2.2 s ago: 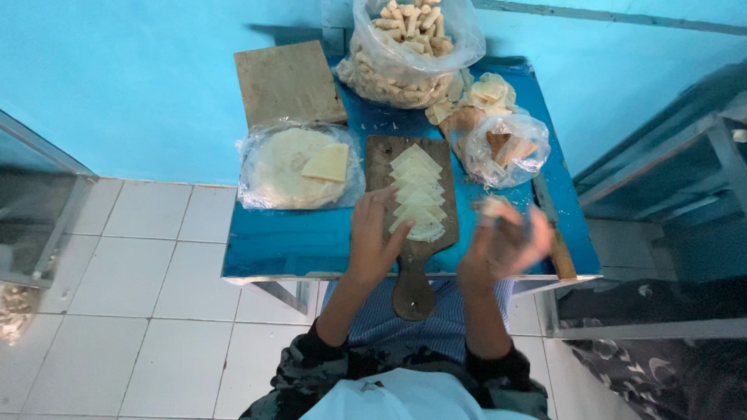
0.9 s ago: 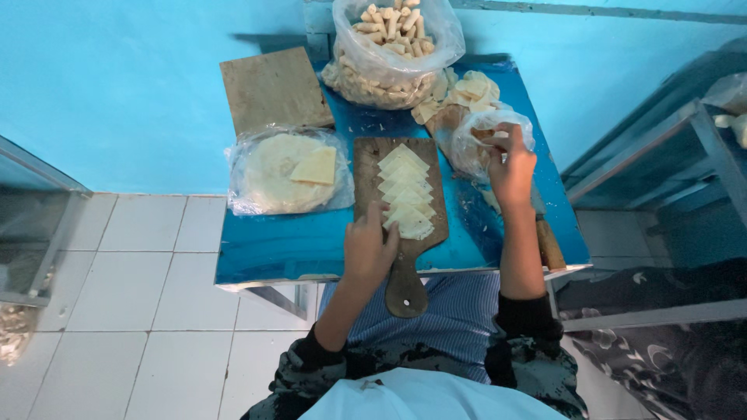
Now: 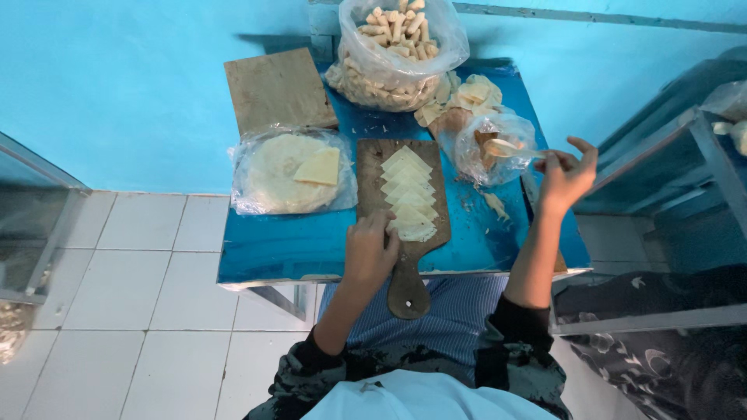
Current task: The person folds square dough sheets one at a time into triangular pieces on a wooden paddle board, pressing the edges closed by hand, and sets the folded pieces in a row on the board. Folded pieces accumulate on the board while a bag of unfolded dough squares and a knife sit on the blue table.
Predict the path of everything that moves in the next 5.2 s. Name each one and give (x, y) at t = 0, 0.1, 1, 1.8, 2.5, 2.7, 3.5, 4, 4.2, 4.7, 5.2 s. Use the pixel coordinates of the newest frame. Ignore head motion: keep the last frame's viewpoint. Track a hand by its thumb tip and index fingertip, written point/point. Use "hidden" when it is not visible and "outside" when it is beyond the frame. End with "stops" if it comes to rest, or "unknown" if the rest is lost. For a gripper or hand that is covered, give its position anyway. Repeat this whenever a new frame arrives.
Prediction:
white plastic spoon: (521, 152) (525, 160) (435, 226) (532, 177) hidden hidden hidden hidden hidden hidden hidden
left hand: (393, 230)/(393, 216) (394, 231)/(393, 217) (396, 230)/(393, 218) (405, 228)/(405, 217) (412, 240)/(412, 230) (412, 241)/(412, 231) (411, 242)/(409, 233) (406, 246)/(407, 239) (404, 246)/(408, 237) (407, 250)/(406, 239) (406, 235)/(406, 232)
right hand: (552, 155)/(571, 140) (557, 163)/(576, 149) (469, 231)/(482, 220) (560, 188)/(585, 177) (430, 233)/(439, 208) (432, 231)/(447, 202) (429, 242)/(431, 217) (421, 243)/(429, 227) (423, 242)/(431, 225) (423, 246)/(422, 221) (426, 235)/(423, 205)

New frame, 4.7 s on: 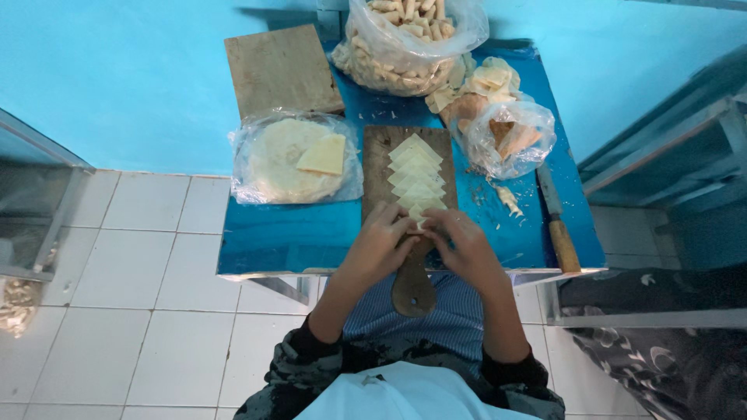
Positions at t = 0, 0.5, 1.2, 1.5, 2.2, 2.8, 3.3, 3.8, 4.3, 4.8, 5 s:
pale dough sheet: (418, 223) (420, 218) (419, 216) (417, 209) (412, 191) (444, 210) outside hidden hidden hidden hidden
left hand: (412, 240)/(412, 229) (411, 225)/(412, 221) (413, 223)/(410, 218) (409, 222)/(410, 212) (399, 212)/(398, 188) (416, 215)/(400, 184) (406, 209)/(394, 184) (405, 210)/(392, 187) (406, 209)/(394, 187) (394, 203)/(380, 182) (397, 207)/(386, 193)
right hand: (429, 236)/(429, 211) (432, 225)/(431, 194) (425, 227)/(423, 206) (428, 222)/(423, 203) (429, 203)/(433, 184) (439, 216)/(472, 183) (511, 74)/(560, 36) (498, 140)/(499, 132) (517, 128)/(524, 117) (516, 137)/(528, 121) (538, 136)/(556, 126)

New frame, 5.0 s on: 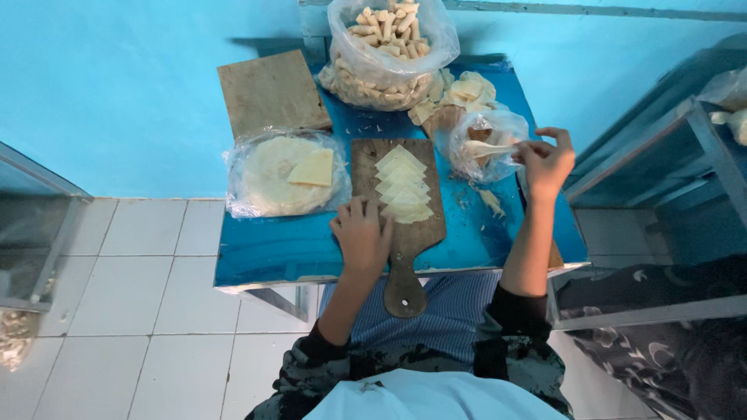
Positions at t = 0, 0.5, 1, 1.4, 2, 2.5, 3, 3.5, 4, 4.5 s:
white plastic spoon: (497, 148) (497, 138) (506, 149) (515, 158) (438, 202) (438, 202) (437, 202) (438, 202) (463, 186) (484, 151)
left hand: (390, 218)/(379, 205) (389, 214)/(382, 199) (391, 211)/(387, 196) (389, 211)/(387, 196) (393, 222)/(403, 203) (392, 223)/(410, 198) (394, 223)/(411, 209) (392, 229)/(407, 199) (392, 218)/(396, 195) (400, 210)/(404, 199)
right hand: (522, 143)/(538, 133) (503, 147)/(507, 137) (532, 145)/(547, 137) (543, 157)/(568, 151) (463, 199)/(477, 189) (464, 200)/(478, 190) (465, 200)/(478, 191) (466, 201)/(480, 191) (498, 190)/(514, 184) (512, 171)/(523, 146)

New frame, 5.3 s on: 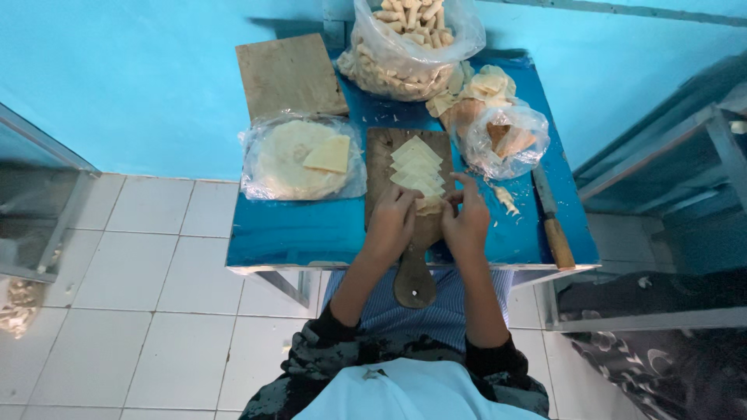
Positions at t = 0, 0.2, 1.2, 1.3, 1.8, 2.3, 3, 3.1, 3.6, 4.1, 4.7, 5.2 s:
pale dough sheet: (427, 205) (428, 205) (425, 200) (425, 199) (421, 202) (419, 202) (419, 197) (419, 197) (417, 194) (414, 191) (412, 188) (424, 171)
left hand: (413, 207)/(417, 199) (416, 207)/(418, 201) (420, 217)/(420, 204) (419, 211)/(422, 201) (412, 216)/(417, 209) (413, 205)/(412, 202) (409, 210)/(414, 207) (409, 206)/(414, 197) (408, 204)/(410, 200) (407, 204)/(408, 193) (404, 193)/(408, 181) (419, 192)/(408, 162)
right hand: (445, 204)/(454, 175) (439, 202)/(459, 170) (433, 204)/(436, 180) (433, 203)/(438, 176) (433, 213)/(436, 195) (428, 209)/(429, 192) (434, 211)/(426, 179) (432, 206)/(424, 178) (423, 209)/(418, 188) (421, 206)/(415, 185) (429, 208)/(418, 179) (435, 183)/(452, 154)

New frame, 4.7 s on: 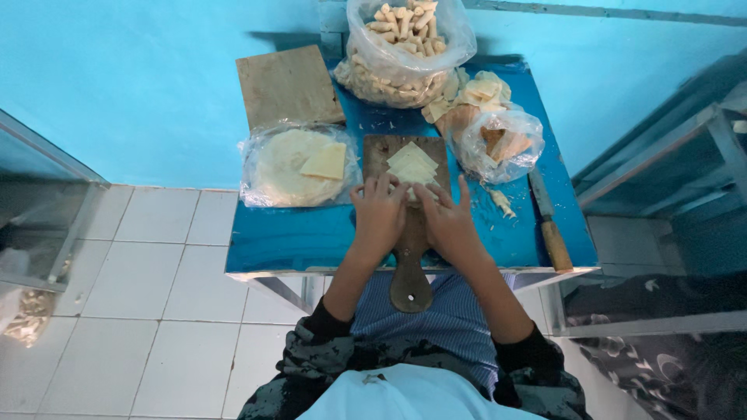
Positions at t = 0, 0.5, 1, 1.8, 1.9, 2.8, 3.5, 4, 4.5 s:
pale dough sheet: (412, 194) (424, 176) (488, 185) (295, 106) hidden hidden hidden hidden hidden
left hand: (405, 199)/(408, 187) (419, 197)/(408, 168) (413, 193)/(398, 162) (311, 128)/(309, 111) (295, 96)/(284, 67) (368, 16)/outside outside (409, 15)/(357, 41) outside/(443, 23)
right hand: (431, 213)/(418, 185) (436, 188)/(451, 159) (484, 190)/(532, 172) (450, 134)/(450, 120) (444, 136)/(448, 127) (455, 122)/(466, 109) (458, 10)/outside (463, 12)/outside (480, 13)/outside

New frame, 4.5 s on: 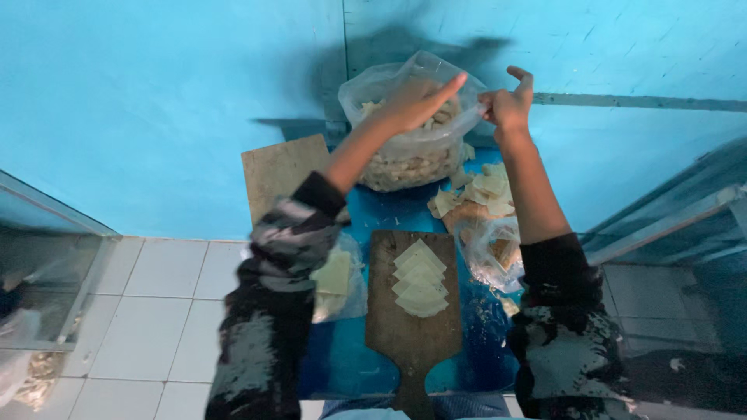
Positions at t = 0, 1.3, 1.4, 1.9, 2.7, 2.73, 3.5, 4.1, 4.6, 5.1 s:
white plastic spoon: (493, 254) (493, 254) (493, 254) (493, 254) (501, 253) (501, 254) (524, 279) (451, 291) (451, 291) (486, 282)
left hand: (465, 79)/(445, 95) (355, 93)/(354, 123) (356, 104)/(356, 132) (396, 273)/(385, 274) (405, 296)/(403, 275) (405, 296)/(403, 275) (407, 300)/(401, 287) (411, 305)/(425, 286) (414, 310)/(428, 287) (404, 299)/(403, 279)
right hand: (480, 87)/(510, 56) (469, 117)/(496, 81) (474, 133)/(502, 93) (533, 267)/(536, 251) (509, 259)/(513, 245) (511, 259)/(516, 243) (565, 289)/(582, 272) (477, 294)/(492, 279) (478, 295)/(492, 281) (518, 292)/(536, 279)

